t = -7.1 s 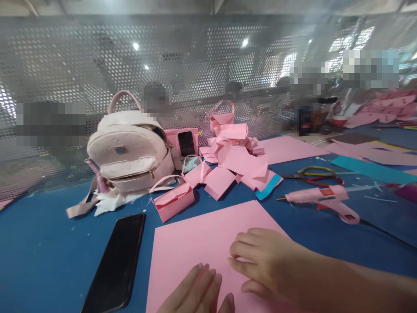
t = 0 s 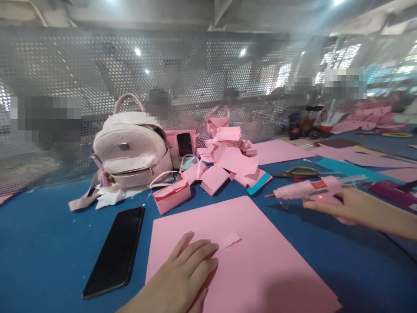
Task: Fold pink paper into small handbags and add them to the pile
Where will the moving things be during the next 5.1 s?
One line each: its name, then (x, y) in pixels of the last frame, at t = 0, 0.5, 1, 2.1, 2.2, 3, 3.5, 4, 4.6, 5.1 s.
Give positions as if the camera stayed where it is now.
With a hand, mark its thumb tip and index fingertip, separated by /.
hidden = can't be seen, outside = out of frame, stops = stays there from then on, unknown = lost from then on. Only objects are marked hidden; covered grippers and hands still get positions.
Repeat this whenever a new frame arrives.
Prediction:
pink hot glue gun: (316, 190) (330, 204) stops
small pink paper strip: (226, 243) (227, 241) (227, 241) hidden hidden hidden hidden hidden (222, 244) (225, 254)
left hand: (206, 278)/(220, 264) (207, 273)/(218, 263) (207, 274)/(218, 262) (208, 260)/(218, 257) (208, 258)/(218, 255) (209, 257)/(218, 256) (213, 253)/(218, 257) (214, 258)/(218, 258) (211, 276)/(224, 252) (103, 193)/(106, 189)
right hand: (300, 198)/(311, 210) (326, 213)/(333, 217) unknown

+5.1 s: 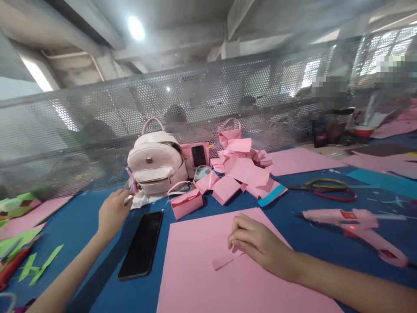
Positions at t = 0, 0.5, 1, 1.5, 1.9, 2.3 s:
left hand: (133, 198)/(135, 195) (140, 195)/(137, 194) (138, 195)/(137, 197) (147, 205)/(145, 200) (148, 201)/(148, 199) (146, 203)/(144, 204)

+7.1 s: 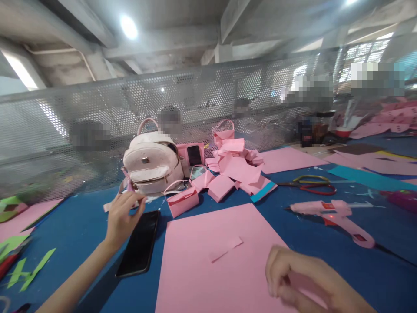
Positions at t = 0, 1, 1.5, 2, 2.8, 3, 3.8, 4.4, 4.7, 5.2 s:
small pink paper strip: (226, 250) (223, 247) (226, 244) (225, 244) (225, 240) (225, 241) (224, 236) (220, 222) (221, 223) (222, 232)
left hand: (147, 200)/(147, 201) (213, 254)/(214, 250) (219, 244)/(219, 245) (219, 244)/(222, 247) (217, 244)/(222, 247) (217, 244)/(222, 246) (219, 236)/(219, 242) (212, 221)/(210, 231) (215, 224)/(213, 233) (225, 233)/(223, 240)

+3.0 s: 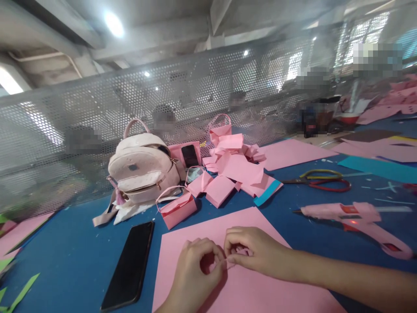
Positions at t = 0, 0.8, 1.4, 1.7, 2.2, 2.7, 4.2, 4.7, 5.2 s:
small pink paper strip: (227, 260) (224, 254) (219, 238) (221, 239) (223, 251) (221, 247) (218, 259) (220, 255) (219, 250)
left hand: (218, 264)/(224, 268) (218, 255)/(220, 264) (210, 238)/(208, 249) (213, 241)/(212, 252) (226, 252)/(224, 261) (216, 242)/(219, 255) (222, 254)/(225, 268) (207, 243)/(216, 244) (205, 242)/(207, 249)
right hand: (230, 261)/(233, 258) (232, 255)/(234, 255) (230, 236)/(246, 245) (228, 247)/(233, 246) (227, 252)/(238, 254) (226, 249)/(235, 254) (220, 256)/(232, 267) (224, 252)/(234, 264) (230, 248)/(235, 259)

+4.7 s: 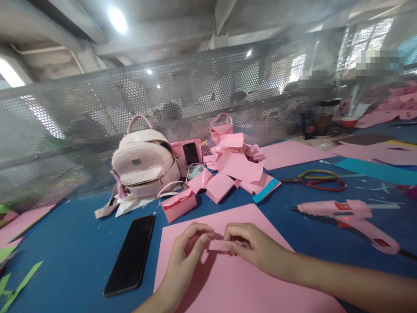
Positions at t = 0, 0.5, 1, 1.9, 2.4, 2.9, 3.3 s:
small pink paper strip: (220, 245) (219, 241) (219, 239) (221, 235) (221, 230) (225, 234) (224, 234)
left hand: (208, 233)/(215, 235) (206, 233)/(208, 239) (205, 232)/(209, 235) (222, 253)/(226, 254) (231, 259)/(238, 264) (225, 249)/(232, 257) (224, 249)/(229, 257)
right hand: (223, 243)/(232, 254) (229, 240)/(233, 250) (228, 236)/(233, 246) (228, 232)/(234, 242) (232, 231)/(240, 239) (236, 233)/(243, 240) (233, 230)/(242, 238)

